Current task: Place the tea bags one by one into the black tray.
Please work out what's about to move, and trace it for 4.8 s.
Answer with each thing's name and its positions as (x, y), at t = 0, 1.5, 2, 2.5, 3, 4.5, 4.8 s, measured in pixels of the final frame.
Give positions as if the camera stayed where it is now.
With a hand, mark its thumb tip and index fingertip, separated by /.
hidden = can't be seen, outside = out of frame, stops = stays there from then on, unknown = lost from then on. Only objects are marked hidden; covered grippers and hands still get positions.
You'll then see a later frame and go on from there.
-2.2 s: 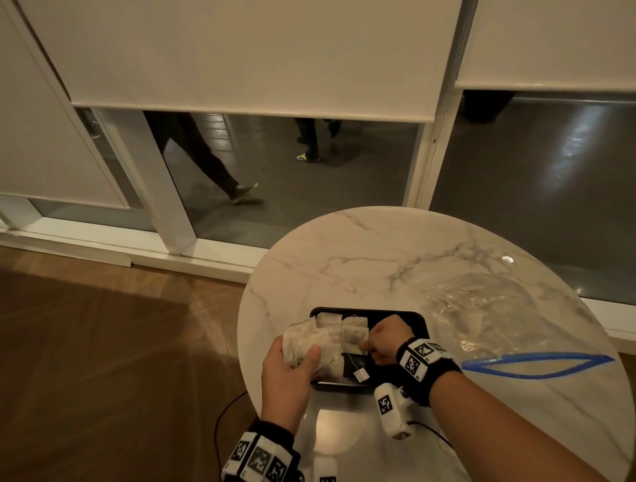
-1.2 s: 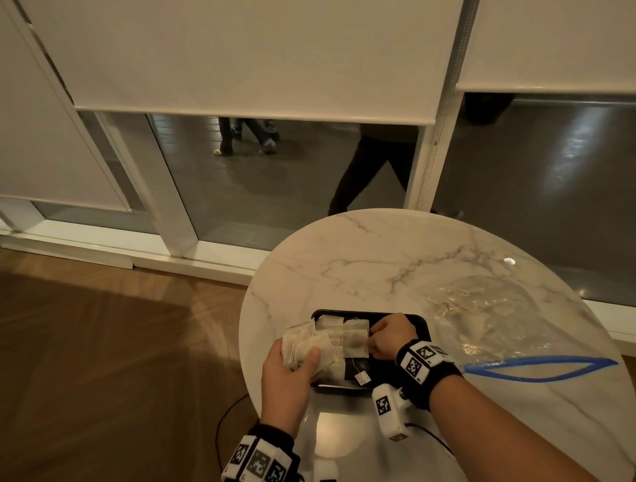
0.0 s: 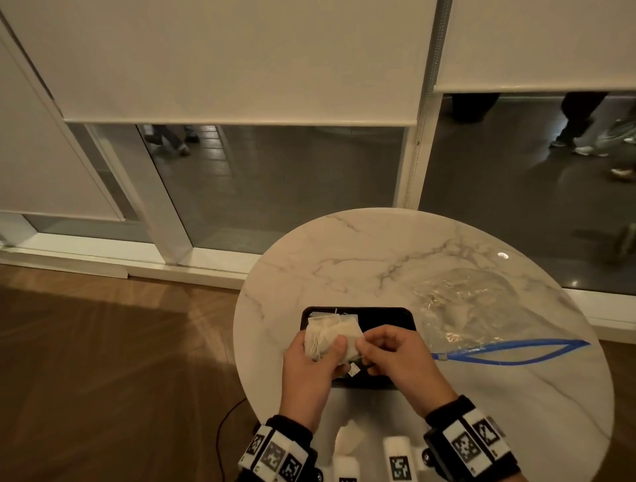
bunch of white tea bags: (331, 337) (293, 348) (292, 347) (291, 347) (291, 347) (289, 347) (302, 342)
left hand: (342, 339)/(333, 328) (300, 341)/(296, 339) (299, 342)/(294, 340) (298, 343)/(293, 339) (297, 342)/(294, 341) (296, 342)/(292, 339) (299, 337)/(302, 330)
right hand: (357, 343)/(357, 342) (349, 353)/(355, 344) (352, 345)/(353, 343) (349, 333)/(349, 333) (360, 336)/(354, 334) (347, 334)/(358, 327) (348, 323)/(344, 328)

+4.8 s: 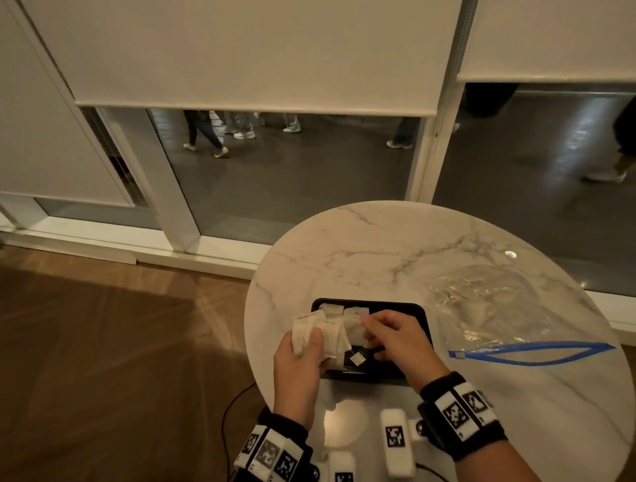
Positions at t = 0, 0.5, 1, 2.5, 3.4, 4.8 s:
bunch of white tea bags: (317, 334) (348, 338) (317, 337) (304, 339) (317, 335) (343, 334)
white tea bag: hidden hidden (383, 330) (355, 337) (355, 336) hidden
left hand: (315, 329)/(317, 322) (356, 340)/(350, 327) (323, 334)/(320, 324) (312, 338)/(310, 331) (316, 331)/(319, 326) (337, 327)/(352, 323)
right hand: (365, 317)/(361, 322) (379, 341)/(375, 339) (397, 334)/(397, 328) (371, 332)/(370, 326) (355, 349)/(366, 351) (362, 326)/(355, 331)

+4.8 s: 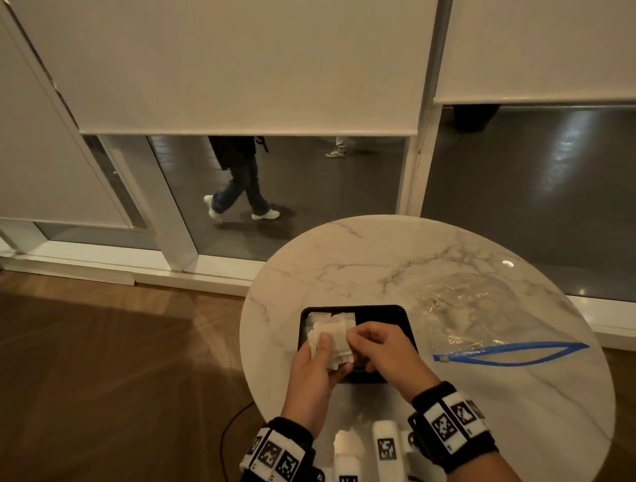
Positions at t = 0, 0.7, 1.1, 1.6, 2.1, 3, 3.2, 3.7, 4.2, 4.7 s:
bunch of white tea bags: (331, 341) (347, 345) (313, 344) (298, 353) (298, 354) (307, 344) (318, 330) (328, 328) (314, 335) (299, 353)
white tea bag: hidden (373, 330) (384, 323) (353, 350) (344, 351) (341, 346) hidden hidden hidden hidden
white tea bag: hidden hidden hidden hidden hidden hidden hidden (356, 331) (360, 329) (348, 345)
left hand: (326, 335)/(339, 330) (351, 340)/(354, 330) (316, 339)/(318, 333) (300, 345)/(303, 341) (300, 349)/(303, 345) (309, 339)/(314, 333) (324, 325)/(330, 322) (334, 325)/(339, 318) (319, 331)/(322, 326) (304, 350)/(308, 354)
right hand: (348, 332)/(342, 338) (373, 338)/(370, 337) (392, 330)/(390, 328) (360, 339)/(357, 337) (351, 344)/(350, 343) (358, 318)/(359, 315) (348, 334)/(344, 340) (366, 332)/(363, 331) (367, 329)/(363, 324) (359, 338)/(358, 336)

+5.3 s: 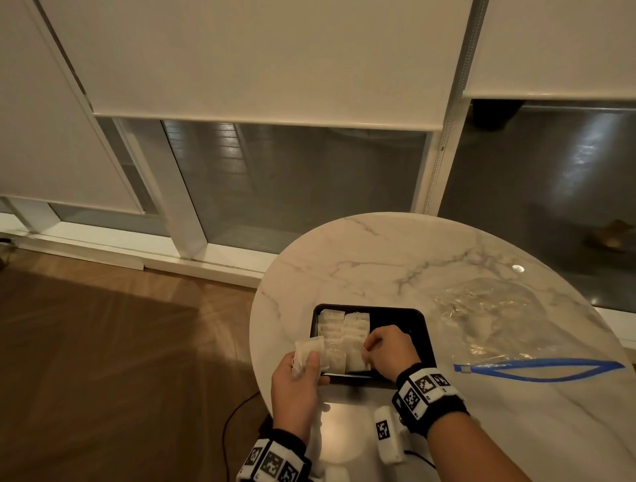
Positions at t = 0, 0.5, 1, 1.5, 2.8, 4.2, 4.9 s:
bunch of white tea bags: (309, 353) (310, 353) (337, 343) (356, 341) (319, 354) (324, 350) hidden
white tea bag: hidden hidden hidden hidden (376, 347) (357, 366) (357, 366)
left hand: (314, 354)/(317, 355) (315, 352)/(318, 353) (343, 338)/(348, 335) (360, 335)/(368, 332) (316, 350)/(322, 361) (324, 345)/(330, 344) (330, 339)/(331, 339)
right hand: (365, 356)/(363, 353) (365, 362)/(363, 352) (378, 331)/(372, 330) (377, 349)/(377, 347) (384, 347)/(384, 341) (365, 336)/(363, 337) (393, 343)/(391, 344)

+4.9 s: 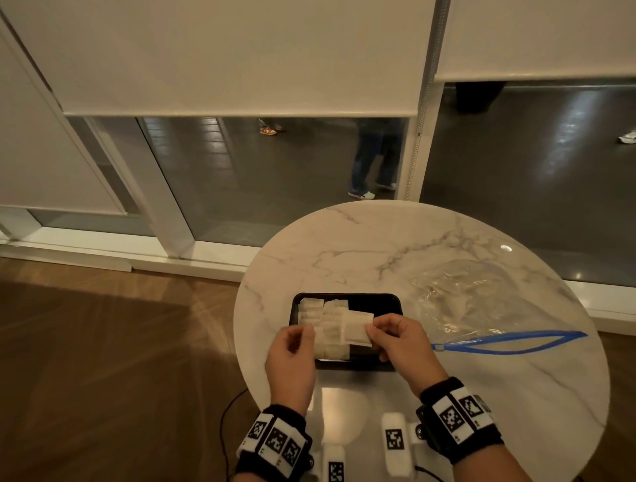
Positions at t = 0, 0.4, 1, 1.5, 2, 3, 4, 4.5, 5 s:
white tea bag: (357, 328) (368, 314) (364, 317) (361, 313) (360, 316) stops
clear zip bag with blue seal: (479, 306) (479, 306) (479, 306) (479, 306) (479, 306) (478, 303) (467, 305) (467, 304) (460, 303)
left hand: (308, 327)/(309, 327) (299, 344)/(295, 335) (294, 348)/(296, 340) (294, 346)/(296, 338) (285, 344)/(291, 336) (471, 363)/(473, 337) (425, 346)/(458, 311) (445, 350)/(459, 312) (441, 357)/(450, 317)
right hand: (368, 328)/(367, 329) (378, 315)/(378, 313) (379, 319)/(380, 317) (370, 315)/(374, 314) (374, 310)/(376, 310) (494, 361)/(477, 333) (485, 298)/(480, 325) unknown

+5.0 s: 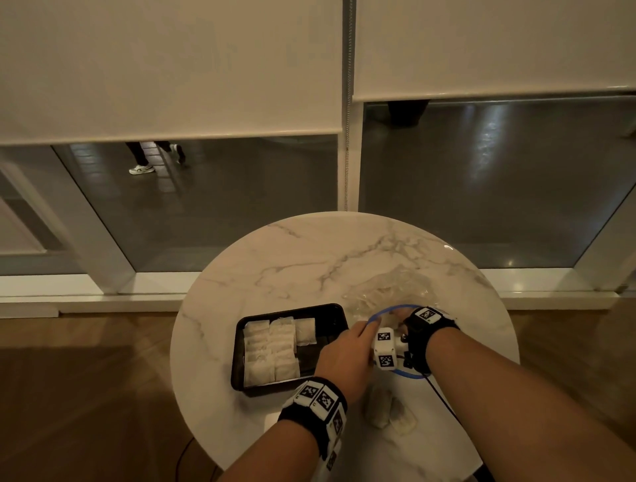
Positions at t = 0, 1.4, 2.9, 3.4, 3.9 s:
bunch of white tea bags: hidden (416, 352) (332, 362) (285, 343) (229, 348)
white tea bag: hidden hidden (359, 394) (349, 368) (321, 340)
left hand: (375, 356)/(379, 317) (361, 350)/(357, 330) (327, 365)/(327, 351) (283, 347)/(281, 332) (233, 352)/(231, 343)
right hand: (387, 314)/(404, 300) (412, 351)/(410, 353) (353, 370)/(343, 356) (352, 372)/(350, 343) (327, 331)/(325, 323)

